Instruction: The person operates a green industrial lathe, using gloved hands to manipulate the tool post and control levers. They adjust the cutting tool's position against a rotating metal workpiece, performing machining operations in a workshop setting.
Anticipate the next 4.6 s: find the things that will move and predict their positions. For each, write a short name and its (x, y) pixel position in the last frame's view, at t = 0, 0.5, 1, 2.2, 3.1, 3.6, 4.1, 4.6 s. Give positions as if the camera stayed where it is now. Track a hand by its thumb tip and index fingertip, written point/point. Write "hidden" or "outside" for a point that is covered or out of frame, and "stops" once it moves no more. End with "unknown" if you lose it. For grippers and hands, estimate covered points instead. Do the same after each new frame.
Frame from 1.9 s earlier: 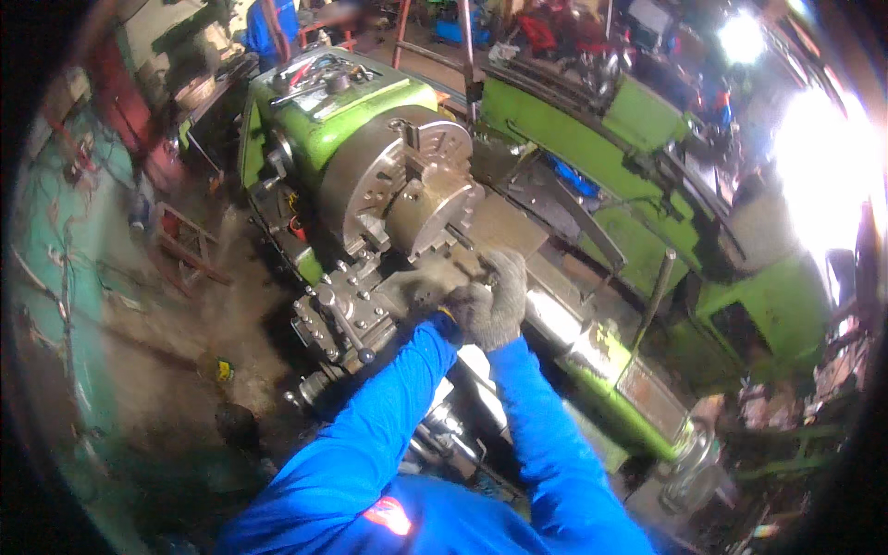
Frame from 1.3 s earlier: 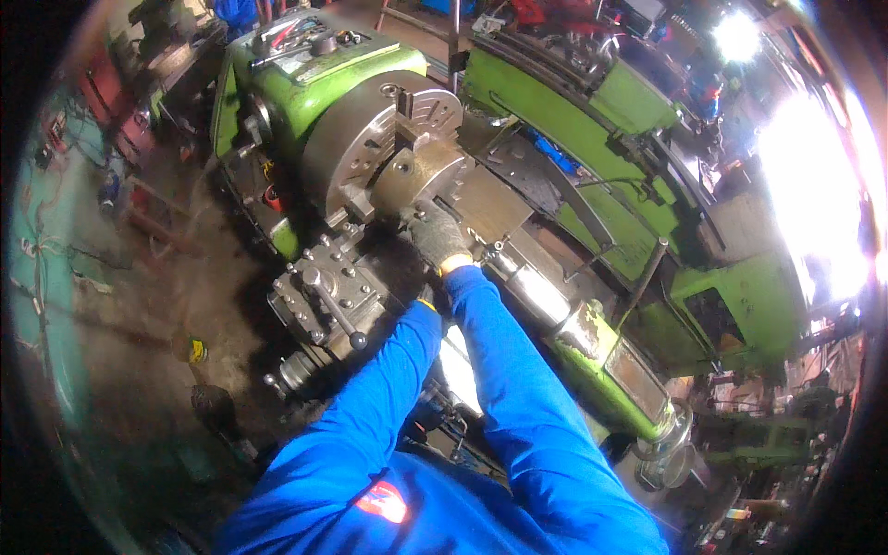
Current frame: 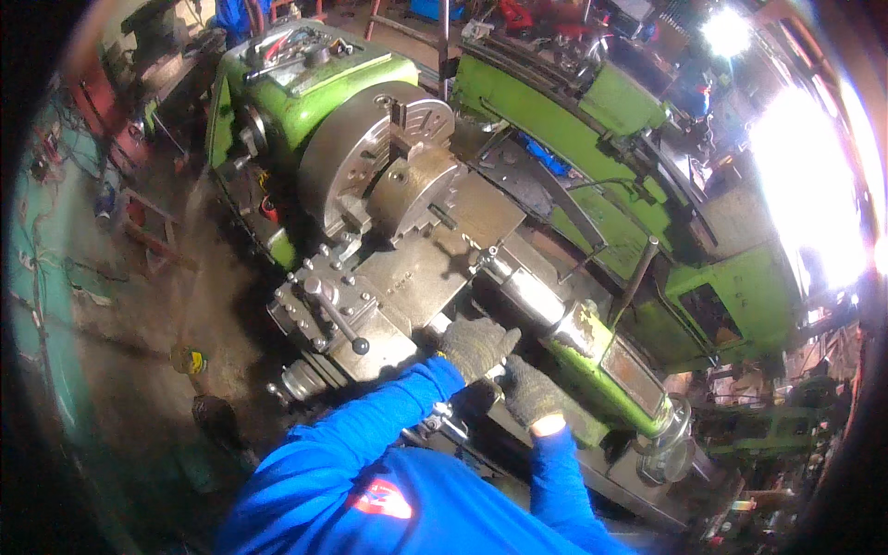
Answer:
metal L-shaped hex key: (502, 365) (515, 364) (532, 298) (501, 241) (495, 250) stops
left hand: (499, 343)/(504, 333) (476, 275)/(468, 265) (484, 269)/(477, 258) (415, 351)/(403, 341) (398, 359)/(390, 354) stops
right hand: (500, 382)/(504, 363) (516, 377)/(517, 370) (539, 296)/(535, 292) (513, 239)/(508, 236) (499, 245)/(497, 242) stops

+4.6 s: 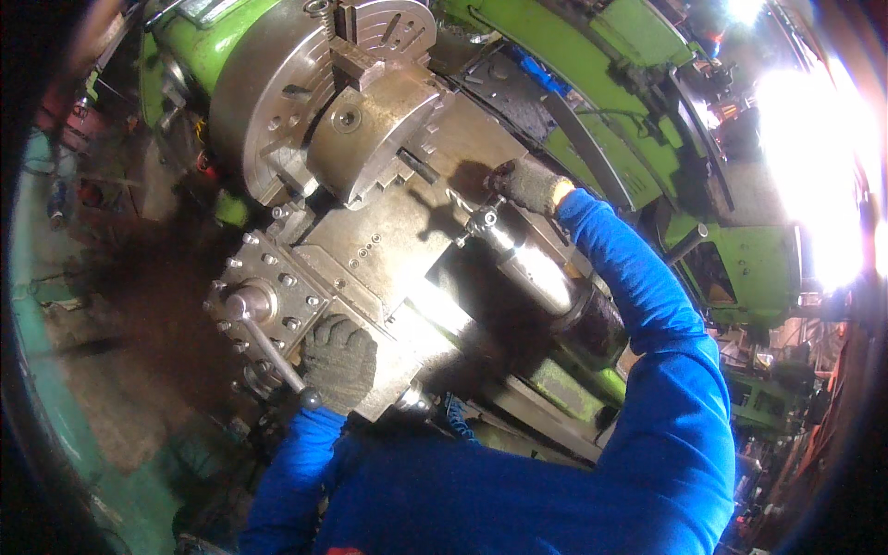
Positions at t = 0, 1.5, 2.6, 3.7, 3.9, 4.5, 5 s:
metal L-shaped hex key: (497, 200) (513, 196) (497, 186) (523, 149) (518, 166) (507, 176) (580, 271)
left hand: (371, 346)/(364, 340) (371, 347)/(365, 340) (366, 338)/(357, 331) (369, 338)/(360, 332) (369, 338)/(361, 331) (371, 339)/(361, 330) (397, 341)/(391, 333)
right hand: (492, 188)/(492, 191) (510, 157)/(496, 185) (491, 192)/(486, 189) (517, 174)/(516, 173) (504, 177)/(507, 196) (505, 195)/(493, 190) (577, 270)/(585, 257)

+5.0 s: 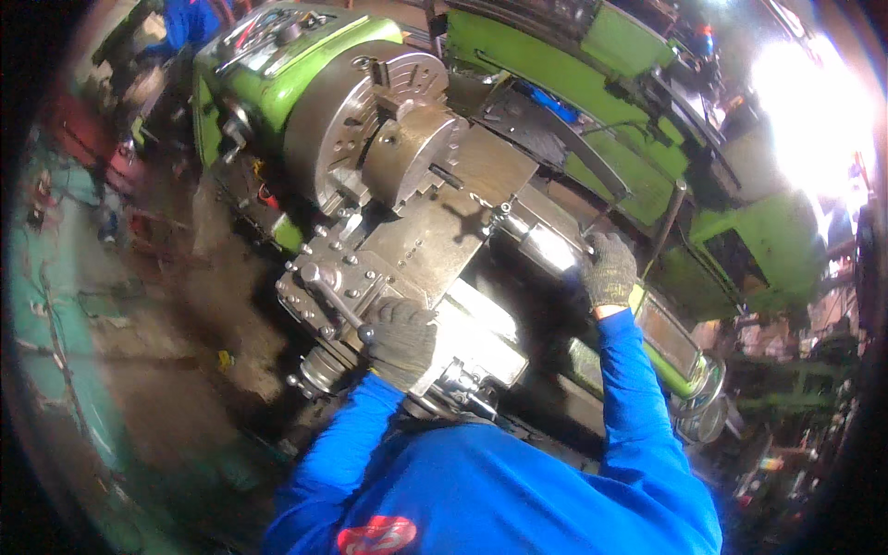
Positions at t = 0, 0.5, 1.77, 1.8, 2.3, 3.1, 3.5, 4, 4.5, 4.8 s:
left hand: (438, 323)/(431, 317) (492, 213)/(487, 201) (505, 205)/(492, 203) (506, 209)/(493, 206) (505, 204)/(498, 199) (509, 207)/(501, 200) (519, 215)/(506, 211) (477, 199)/(479, 202) (482, 188)/(486, 200) (484, 186)/(487, 194)

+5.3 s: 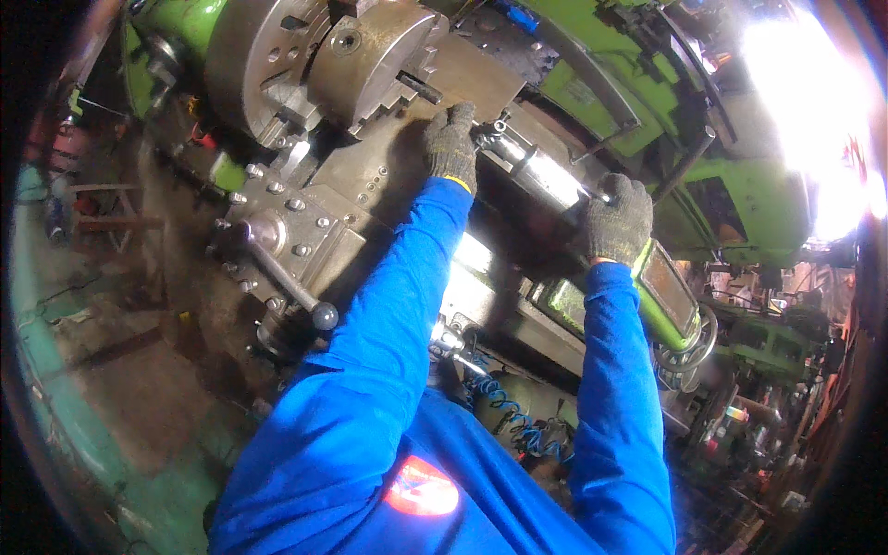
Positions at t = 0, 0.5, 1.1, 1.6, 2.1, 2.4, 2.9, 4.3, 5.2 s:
metal L-shaped hex key: (599, 196) (602, 197) (601, 196) (600, 195) (602, 196) (598, 196) (600, 196) (564, 186) (579, 196)
left hand: (468, 102)/(466, 106) (470, 151)/(459, 146) (485, 157)/(470, 150) (471, 132)/(483, 150) (487, 169)/(478, 139) (483, 144)/(478, 144) (491, 172)/(461, 139) (468, 139)/(440, 133) (474, 130)/(456, 125)
right hand: (597, 195)/(608, 185) (598, 195)/(609, 186) (597, 194)/(608, 187) (598, 195)/(606, 186) (597, 196)/(609, 187) (595, 196)/(607, 185) (597, 194)/(608, 185) (565, 189)/(578, 180) (582, 192)/(598, 185)

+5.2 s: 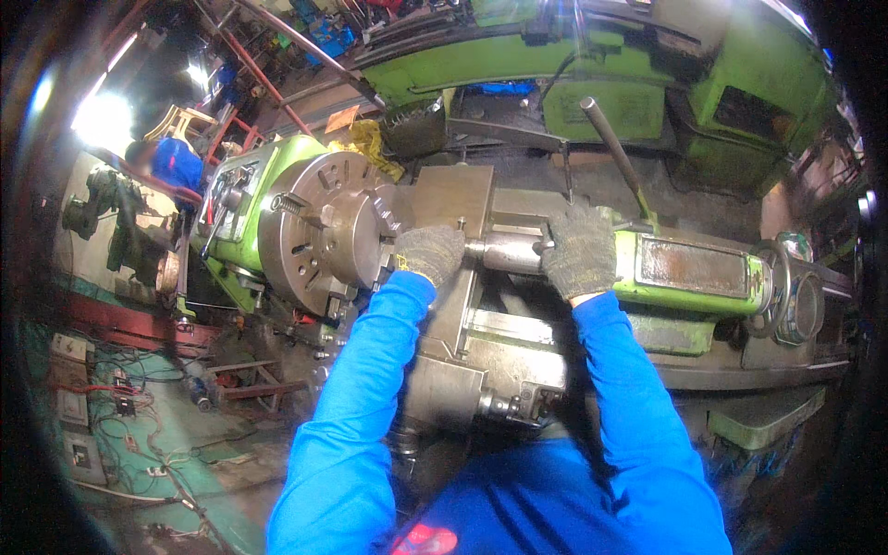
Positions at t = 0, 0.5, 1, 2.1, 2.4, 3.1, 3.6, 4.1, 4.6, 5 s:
metal L-shaped hex key: (545, 246) (540, 243) (496, 239) (468, 212) (468, 219) (436, 180) (533, 184) (539, 167) (521, 152) (481, 208)
left hand: (456, 243)/(448, 244) (460, 228)/(442, 239) (507, 347)/(497, 349) (507, 361)/(504, 356) (512, 361)/(507, 357) (513, 355)/(512, 357) (507, 356)/(503, 354) (516, 351)/(512, 351) stops
right hand: (546, 241)/(555, 225) (541, 230)/(550, 218) (490, 244)/(498, 224) (484, 237)/(478, 225) (464, 243)/(478, 223) (439, 194)/(451, 187) (463, 239)/(482, 223) (487, 241)/(484, 233) (494, 234)/(491, 218) (481, 213)/(484, 203)

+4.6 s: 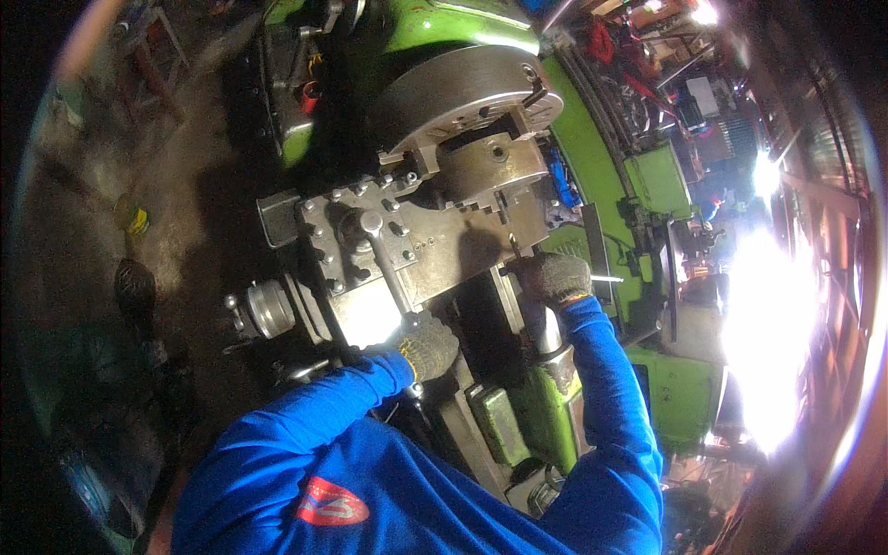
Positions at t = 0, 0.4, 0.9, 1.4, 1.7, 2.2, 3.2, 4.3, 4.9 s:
metal L-shaped hex key: (601, 279) (544, 261) (538, 259) hidden hidden hidden (553, 254) hidden hidden
left hand: (447, 353)/(440, 349) (444, 353)/(436, 352) (441, 351)/(434, 347) (440, 357)/(436, 351) (433, 340)/(425, 337) (412, 328)/(404, 322) (425, 326)/(409, 316) (432, 331)/(431, 319) (402, 340)/(396, 331)
right hand: (525, 278)/(529, 266) (543, 264)/(547, 260) (522, 261)/(538, 251) (511, 266)/(542, 253) (521, 259)/(538, 249) (532, 257)/(542, 262) (555, 247)/(555, 250) (515, 271)/(543, 267) (531, 254)/(550, 251)

